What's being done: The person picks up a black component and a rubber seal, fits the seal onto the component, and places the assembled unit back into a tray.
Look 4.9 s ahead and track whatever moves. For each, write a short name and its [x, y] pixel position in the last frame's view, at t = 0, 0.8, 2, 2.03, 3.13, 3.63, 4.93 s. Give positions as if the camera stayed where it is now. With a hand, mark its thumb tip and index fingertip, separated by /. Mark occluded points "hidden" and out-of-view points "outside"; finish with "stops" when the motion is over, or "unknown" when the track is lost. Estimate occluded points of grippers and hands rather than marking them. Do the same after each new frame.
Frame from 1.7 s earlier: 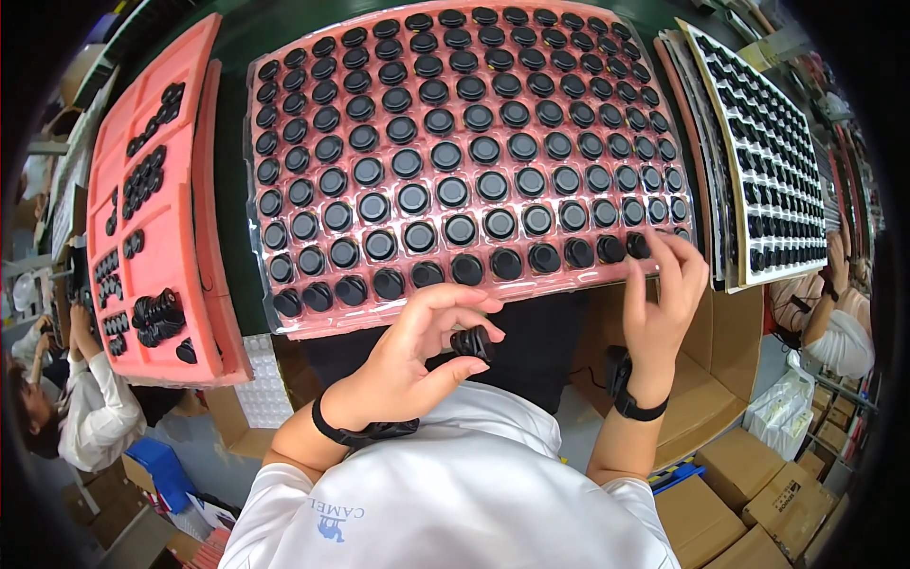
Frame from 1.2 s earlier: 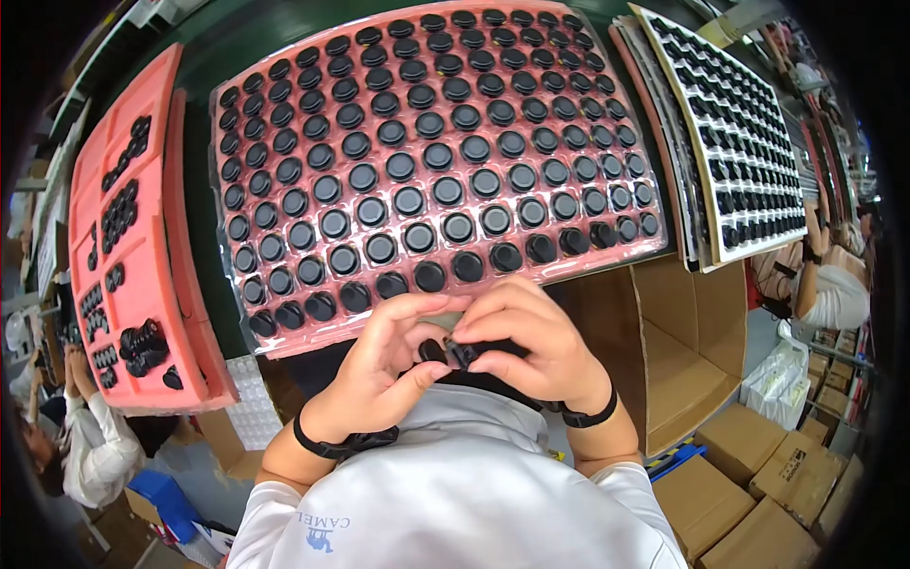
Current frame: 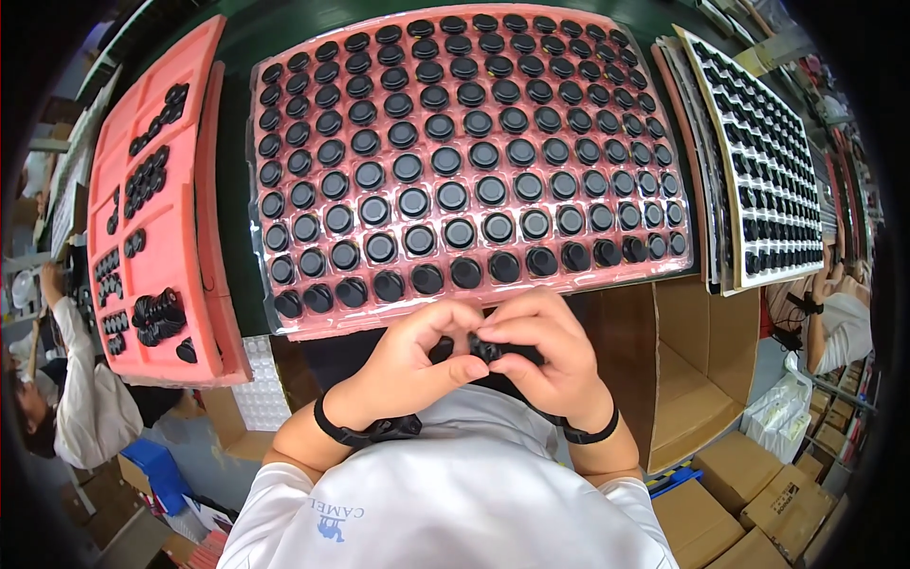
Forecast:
round black component: [657, 246] [658, 246] [461, 350] [461, 350] [470, 370] [461, 362] [656, 245]
small bunch of black seals: [442, 347] [462, 343] hidden hidden hidden hidden [462, 341]
left hand: [468, 360]/[485, 320] [456, 340]/[479, 339] [484, 391]/[465, 326] [487, 392]/[466, 326] [491, 410]/[469, 343] [486, 408]/[463, 336] [465, 360]/[493, 305]
right hand: [493, 369]/[496, 326] [669, 250]/[672, 238] [522, 332]/[499, 306] [513, 340]/[494, 309] [494, 351]/[477, 325] [501, 384]/[477, 323] [667, 256]/[677, 239]

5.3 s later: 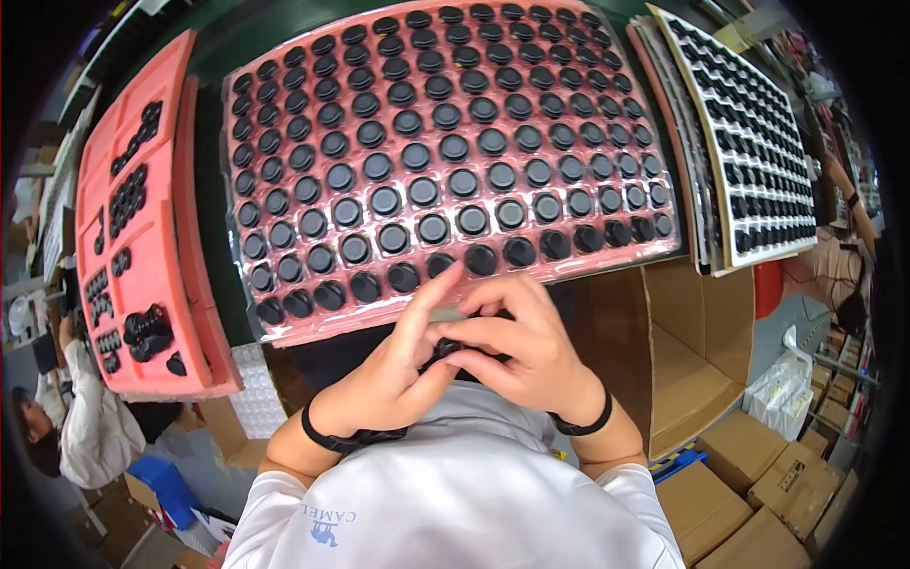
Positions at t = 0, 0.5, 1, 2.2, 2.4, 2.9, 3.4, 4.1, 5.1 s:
round black component: [663, 225] [663, 226] [668, 223] [405, 338] [413, 338] [412, 345] [419, 361] [407, 355] [567, 257]
small bunch of black seals: [445, 349] [417, 360] [416, 360] [388, 336] [392, 345] [391, 348] [393, 362] [389, 358] hidden
left hand: [456, 365]/[456, 268] [443, 367]/[462, 308] [448, 368]/[466, 318] [405, 349]/[425, 312] [429, 366]/[427, 317] [440, 379]/[423, 321] [449, 394]/[425, 334] [439, 391]/[422, 329] [377, 341]/[421, 287]
right hand: [468, 349]/[456, 326] [670, 239]/[671, 223] [672, 235]/[677, 215] [485, 329]/[474, 285] [439, 349]/[434, 307] [459, 333]/[437, 314] [444, 349]/[431, 328] [468, 359]/[440, 316] [575, 268]/[581, 242]

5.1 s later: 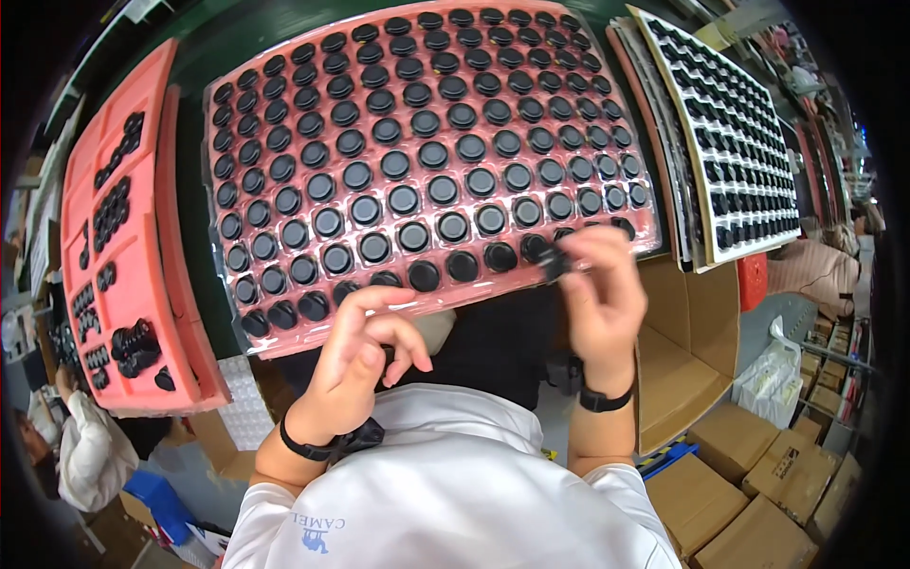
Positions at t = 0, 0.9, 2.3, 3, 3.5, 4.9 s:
round black component: [555, 262] [650, 228] hidden [588, 233] stops
round black component: [246, 289] [246, 289] [236, 293] [263, 353] [234, 383] [281, 373]
left hand: [366, 349]/[409, 294] [373, 349]/[412, 291] [254, 379]/[244, 361] [300, 369]/[261, 338] [228, 395]/[275, 342] [323, 390]/[281, 355]
right hand: [562, 272]/[568, 246] [656, 241]/[659, 223] [268, 299]/[248, 282] [301, 357]/[276, 318] [338, 394]/[309, 360] [301, 372]/[282, 338]

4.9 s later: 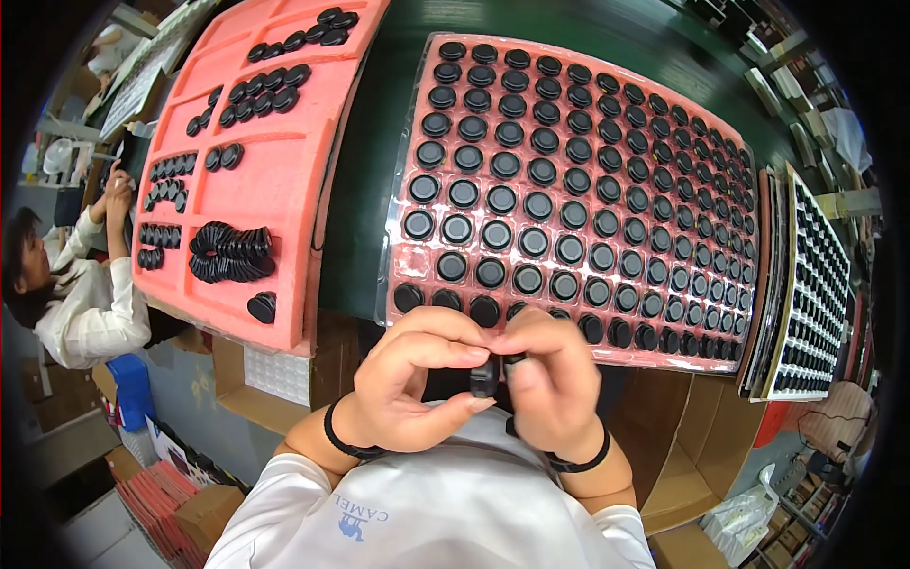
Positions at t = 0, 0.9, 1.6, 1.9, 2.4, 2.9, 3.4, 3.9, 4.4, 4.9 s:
round black component: [483, 377] [487, 380] [474, 360] [450, 348] [407, 260] [384, 274] stops
round black component: [451, 266] [451, 266] [451, 266] [451, 266] [451, 266] [451, 266] [451, 266] [450, 264] [448, 263] [445, 248]
left hand: [487, 400]/[478, 357] [485, 404]/[482, 360] [475, 394]/[467, 333] [448, 385]/[433, 316] [382, 393]/[379, 377] [256, 313]/[235, 299] [279, 329]/[258, 314] [263, 308]/[251, 296] [266, 312]/[252, 300] [273, 324]/[256, 315]
right hand: [487, 378]/[490, 341] [505, 370]/[498, 338] [482, 386]/[494, 325] [468, 369]/[473, 327] [423, 273]/[420, 248] [382, 299]/[365, 267] [298, 334]/[270, 304] [414, 309]/[397, 276] [477, 278]/[461, 249] [470, 262]/[449, 234]

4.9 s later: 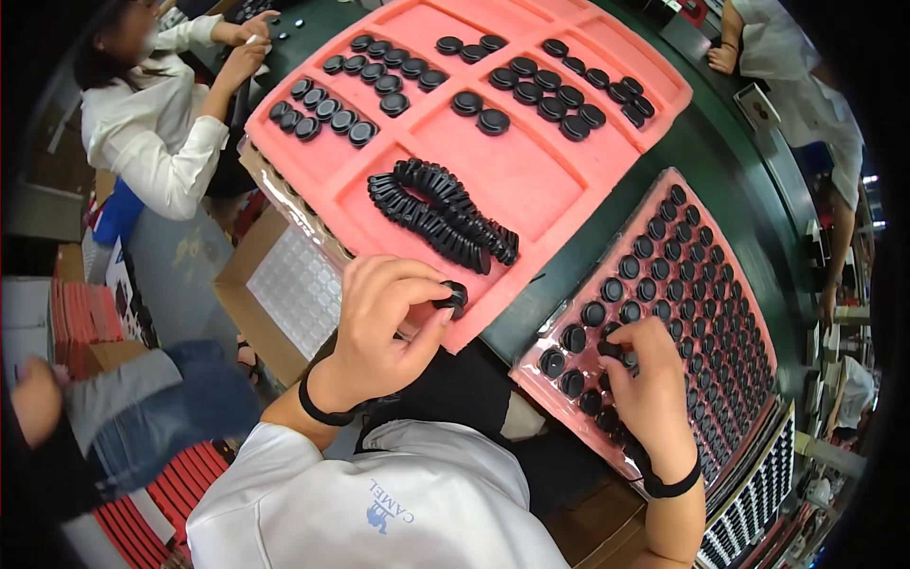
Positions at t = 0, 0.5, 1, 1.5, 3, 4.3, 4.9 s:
black component with fitted seal: [451, 299] [393, 312] [580, 379] [594, 368] [593, 357] stops
round black component: [611, 349] [541, 323] [447, 291] stops
long stack of black seals: hidden hidden hidden hidden hidden [380, 127] [582, 396]
left hand: [433, 309]/[434, 295] [388, 329]/[374, 305] [567, 386]/[572, 373] [588, 366]/[597, 359] [547, 371]/[566, 363] [361, 108]/[385, 77] [551, 434]/[567, 332]
right hand: [612, 364]/[620, 341] [458, 316]/[450, 280] [580, 415]/[589, 405] [598, 462]/[612, 458] [611, 452]/[616, 447] [603, 450]/[605, 445] [567, 454]/[590, 428]

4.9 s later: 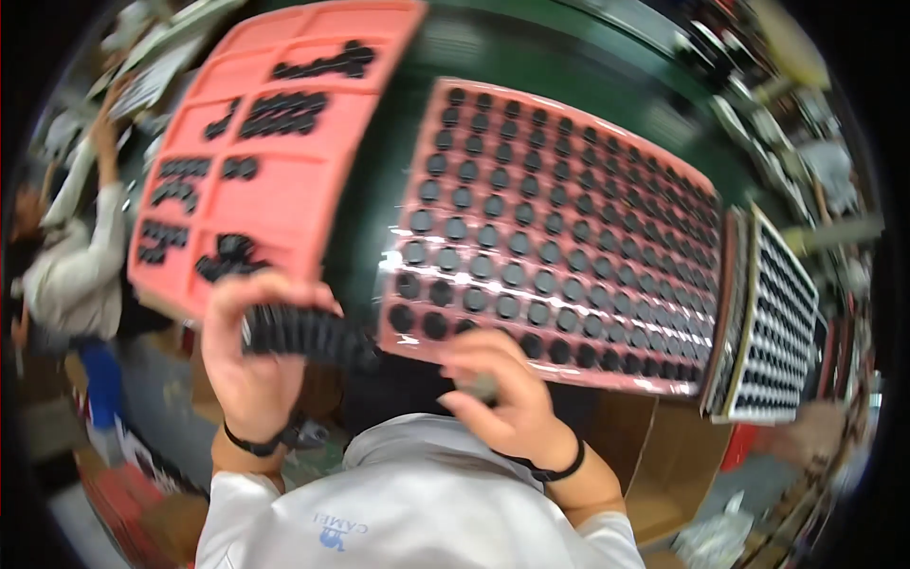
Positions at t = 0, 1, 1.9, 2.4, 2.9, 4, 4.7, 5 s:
round black component: [475, 300] [475, 300] [475, 300] [475, 300] [479, 336] [484, 371] [487, 378] [485, 383]
long stack of black seals: [306, 334] [429, 405] [381, 379] [378, 384] [382, 366] [433, 368] [436, 390] [430, 390]
black seal with white logo: hidden hidden hidden hidden [495, 335] [529, 367] [503, 374] [506, 383]
left hand: [268, 372]/[258, 293] [437, 431]/[452, 399] [427, 389]/[402, 389] [416, 383]/[393, 387] [434, 380]/[427, 358] [480, 396]/[485, 347] [477, 399]/[486, 356] [477, 402]/[486, 358]
right hand: [449, 399]/[449, 364] [452, 431]/[457, 408] [513, 371]/[520, 345] [518, 337]/[525, 310] [493, 349]/[500, 323] [553, 360]/[519, 342] [515, 371]/[505, 350] [516, 373]/[507, 353]

